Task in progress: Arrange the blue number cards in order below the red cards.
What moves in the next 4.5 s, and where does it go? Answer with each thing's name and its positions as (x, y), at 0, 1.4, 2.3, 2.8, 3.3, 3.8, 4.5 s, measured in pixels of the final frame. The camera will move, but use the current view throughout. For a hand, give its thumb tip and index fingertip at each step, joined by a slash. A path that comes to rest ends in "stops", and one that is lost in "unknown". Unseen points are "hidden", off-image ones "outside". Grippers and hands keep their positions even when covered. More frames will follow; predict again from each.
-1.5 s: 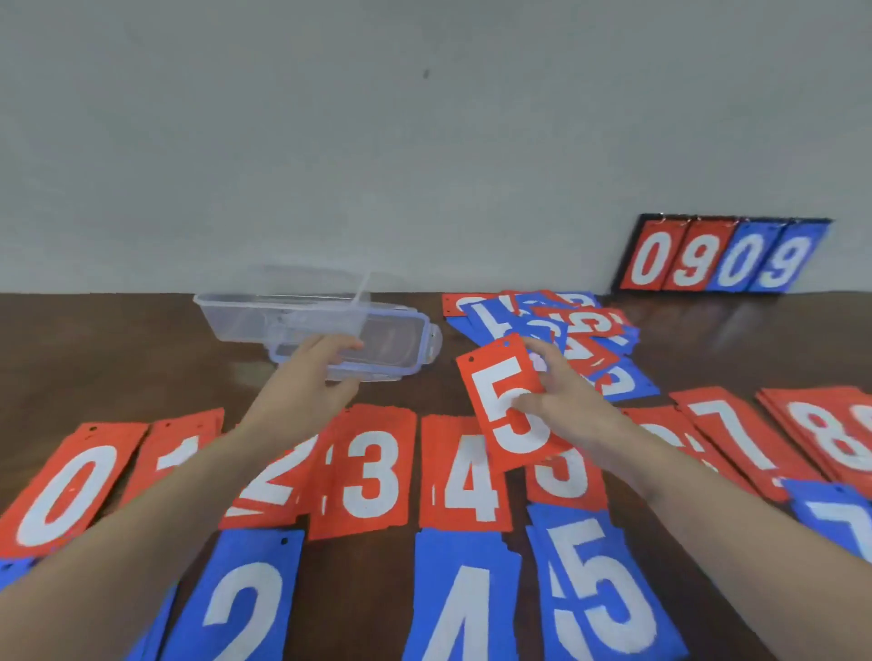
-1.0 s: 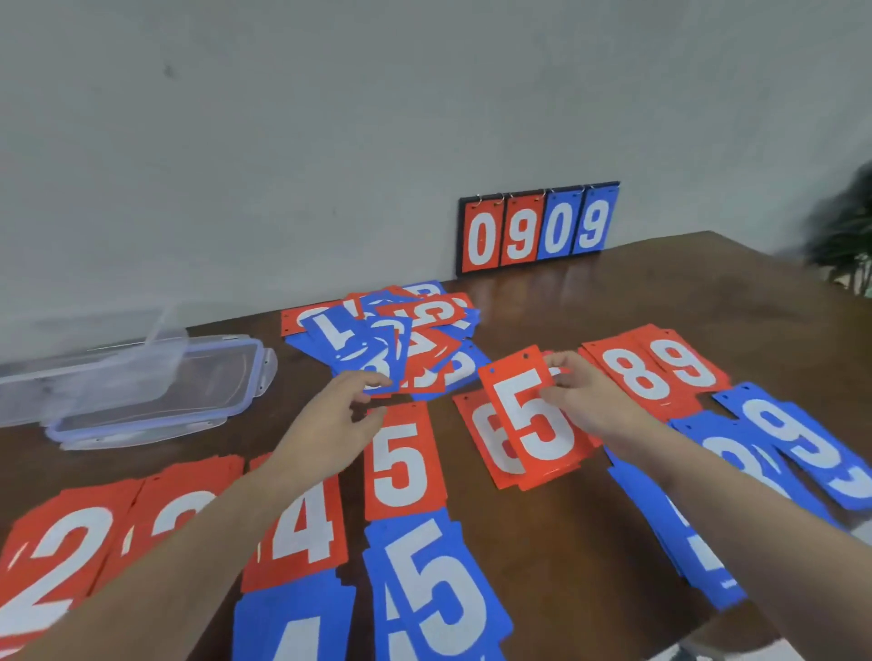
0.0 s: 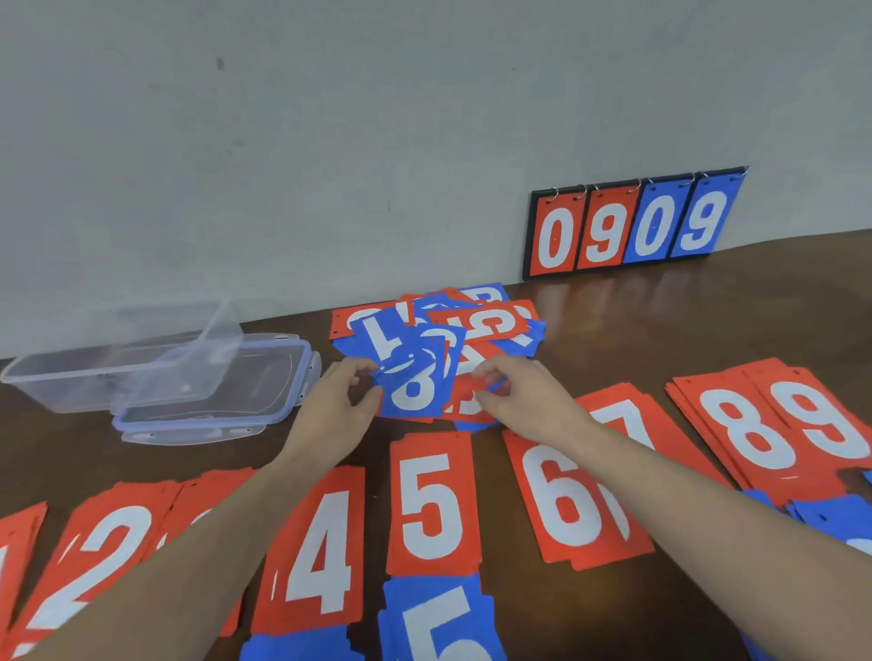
blue number 1 card: (386, 335) (394, 342) (391, 355) (322, 463) outside outside outside
red number 5 card: (490, 322) (504, 337) (535, 339) (453, 394) (263, 522) (160, 609) (409, 500)
left hand: (375, 386)/(373, 365) (402, 357)/(383, 324) (377, 387)/(360, 378) (267, 452)/(283, 426) outside outside (215, 511)/(223, 501)
right hand: (477, 393)/(472, 377) (505, 346)/(506, 316) (520, 354)/(536, 329) (448, 376)/(450, 374) (254, 524)/(252, 448) (129, 583)/(126, 531) (386, 467)/(401, 419)

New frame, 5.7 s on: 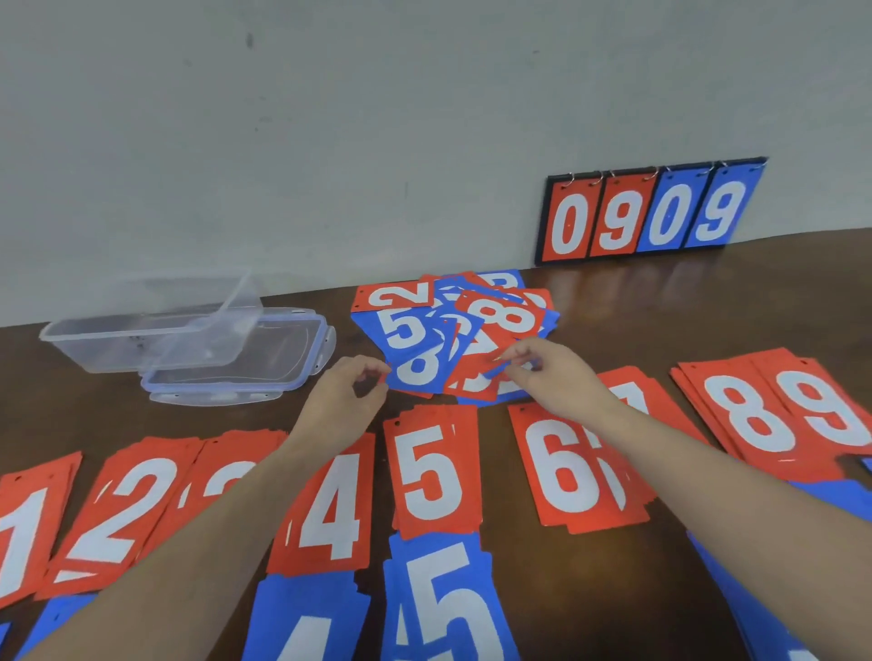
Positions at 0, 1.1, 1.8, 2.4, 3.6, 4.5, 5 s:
red number 2 card: (395, 296) (405, 294) (420, 291) (449, 329) (99, 512) (123, 508) (123, 508)
red number 8 card: (501, 315) (509, 306) (537, 301) (496, 350) (270, 468) (578, 433) (745, 425)
left hand: (382, 383)/(389, 371) (420, 300)/(381, 280) (422, 293)/(405, 280) (459, 358)/(462, 328) (47, 525)/(72, 493) (391, 405)/(401, 385) (524, 386)/(533, 376)
right hand: (508, 363)/(501, 356) (508, 324)/(519, 294) (532, 295)/(546, 280) (486, 325)/(475, 291) (257, 444)/(261, 423) (583, 410)/(587, 362) (753, 395)/(758, 336)

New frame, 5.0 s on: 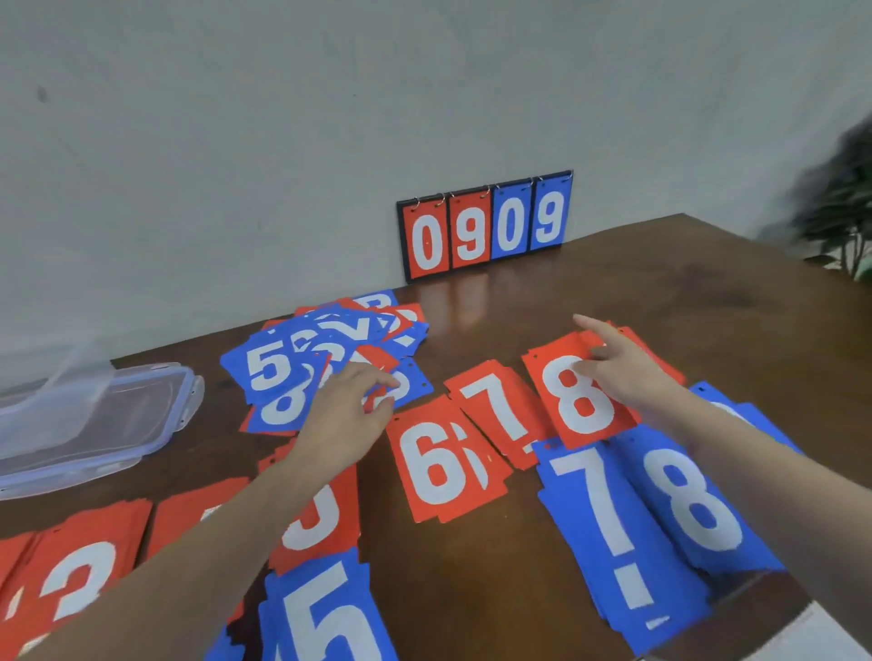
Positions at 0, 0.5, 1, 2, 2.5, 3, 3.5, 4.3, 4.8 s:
blue number 5 card: (266, 365) (266, 365) (266, 365) (282, 370) (278, 355) (297, 351) (271, 429) (263, 545) (333, 611)
blue number 2 card: (346, 327) (346, 327) (346, 327) (384, 328) (385, 326) (413, 311) (409, 371) (384, 453) (369, 437)
left hand: (390, 397)/(397, 385) (404, 387)/(408, 375) (282, 402)/(286, 385) (292, 382)/(277, 357) (290, 384)/(267, 347) (301, 378)/(272, 325) (254, 430)/(253, 401) (233, 544)/(235, 491) (281, 596)/(246, 596)
right hand: (577, 365)/(573, 316) (553, 356)/(537, 332) (412, 360)/(404, 355) (394, 343)/(401, 331) (388, 348)/(390, 300) (431, 316)/(421, 304) (418, 366)/(418, 365) (393, 424)/(395, 383) (380, 402)/(394, 370)

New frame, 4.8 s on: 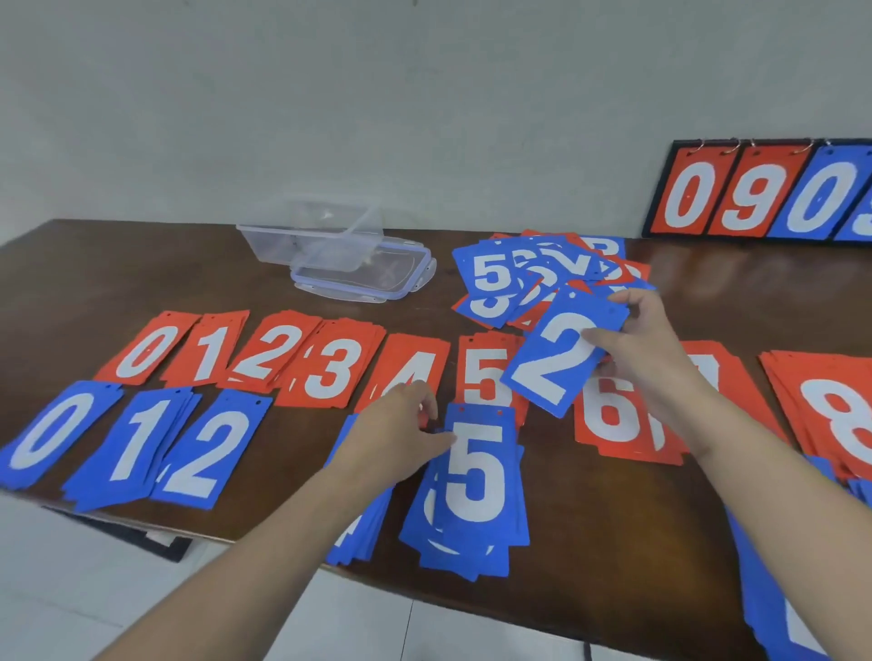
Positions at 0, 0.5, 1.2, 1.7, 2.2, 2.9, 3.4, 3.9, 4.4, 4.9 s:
blue number 5 card: (477, 470) (482, 451) stops
blue number 2 card: (563, 350) (355, 380) (229, 434) stops
blue number 5 card: (489, 271) (489, 271) (489, 271) (489, 271) (489, 271) (492, 271) (491, 280) (491, 266) (482, 269) (383, 328)
blue number 2 card: (568, 262) (568, 262) (568, 262) (568, 262) (568, 262) (564, 259) (588, 268) (617, 269) (594, 282) (487, 332)
left hand: (454, 430)/(432, 416) (249, 408)/(239, 409) (168, 407)/(165, 406) (380, 334)/(378, 332) (468, 314)/(472, 305) (494, 287)/(494, 265) (498, 289)/(491, 267) (492, 285)/(489, 256) (469, 303)/(467, 236) (367, 330)/(373, 300)
right hand: (584, 326)/(608, 303) (368, 347)/(364, 327) (261, 387)/(256, 351) (491, 326)/(491, 309) (617, 324)/(617, 313) (573, 269)/(571, 251) (593, 281)/(612, 277) (610, 289)/(637, 250) (608, 271)/(605, 282) (498, 331)/(508, 332)

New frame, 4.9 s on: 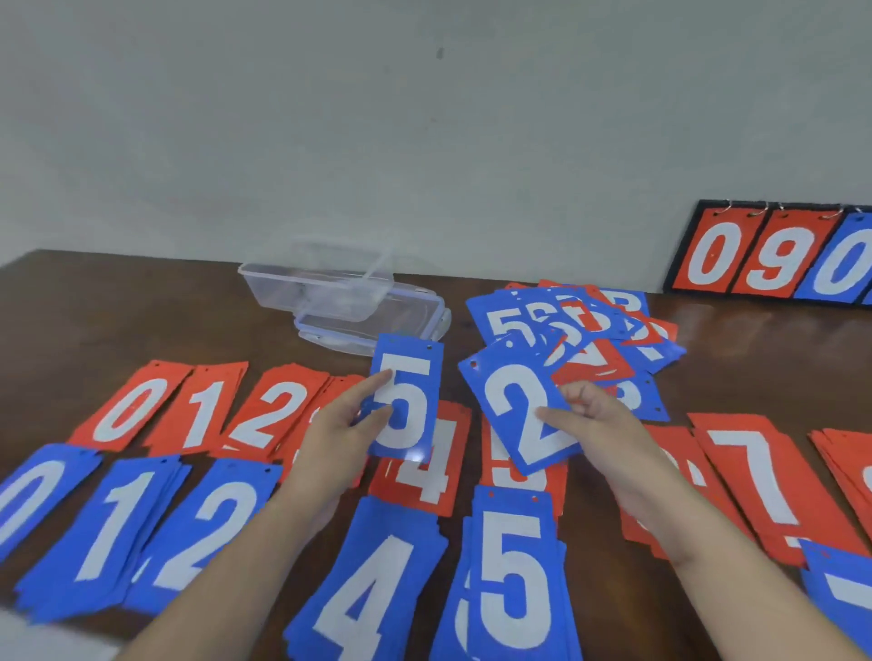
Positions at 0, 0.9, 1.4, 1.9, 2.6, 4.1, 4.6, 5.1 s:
blue number 5 card: (402, 398) (118, 516) (90, 534) (297, 468) (501, 559) (505, 538) stops
blue number 2 card: (522, 409) (286, 452) (219, 524) stops
blue number 0 card: hidden hidden hidden hidden hidden (598, 316) (622, 330) (645, 334)
left hand: (385, 402)/(392, 369) (90, 546)/(60, 475) (48, 552)/(34, 496) (275, 477)/(242, 389) (500, 494)/(511, 447) (513, 340)/(501, 308) (526, 354)/(509, 306) (517, 355)/(502, 315)
right hand: (532, 407)/(541, 406) (295, 461)/(276, 428) (229, 511)/(245, 437) (388, 415)/(397, 375) (617, 428)/(626, 402) (597, 322)/(599, 288) (620, 338)/(643, 328) (646, 354)/(672, 308)

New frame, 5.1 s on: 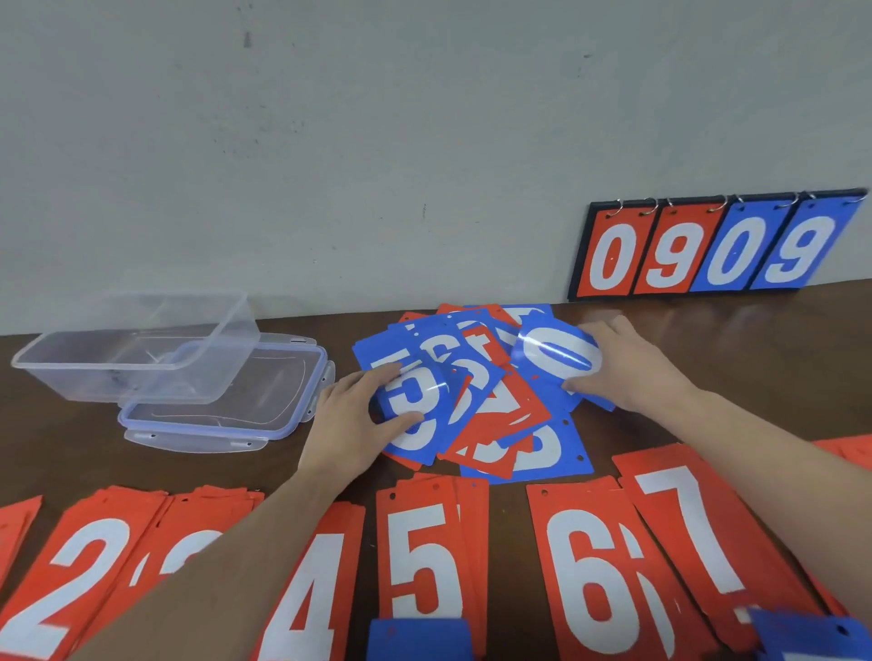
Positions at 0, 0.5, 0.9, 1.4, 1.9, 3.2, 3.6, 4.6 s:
blue number 5 card: (413, 388) (417, 373) (412, 422) (221, 568) outside outside (104, 628) outside
blue number 0 card: (559, 354) (607, 375) (577, 420) (444, 480) (216, 594) outside outside hidden
left hand: (418, 415)/(395, 364) (415, 398)/(403, 349) (415, 473)/(385, 383) (193, 578)/(179, 524) outside outside (32, 659)/outside (388, 595)/(392, 536)
right hand: (563, 385)/(582, 325) (629, 374)/(622, 376) (621, 462)/(624, 465) (465, 511)/(474, 479) (181, 612)/(163, 579) outside (250, 495)/(246, 467) (548, 507)/(544, 480)

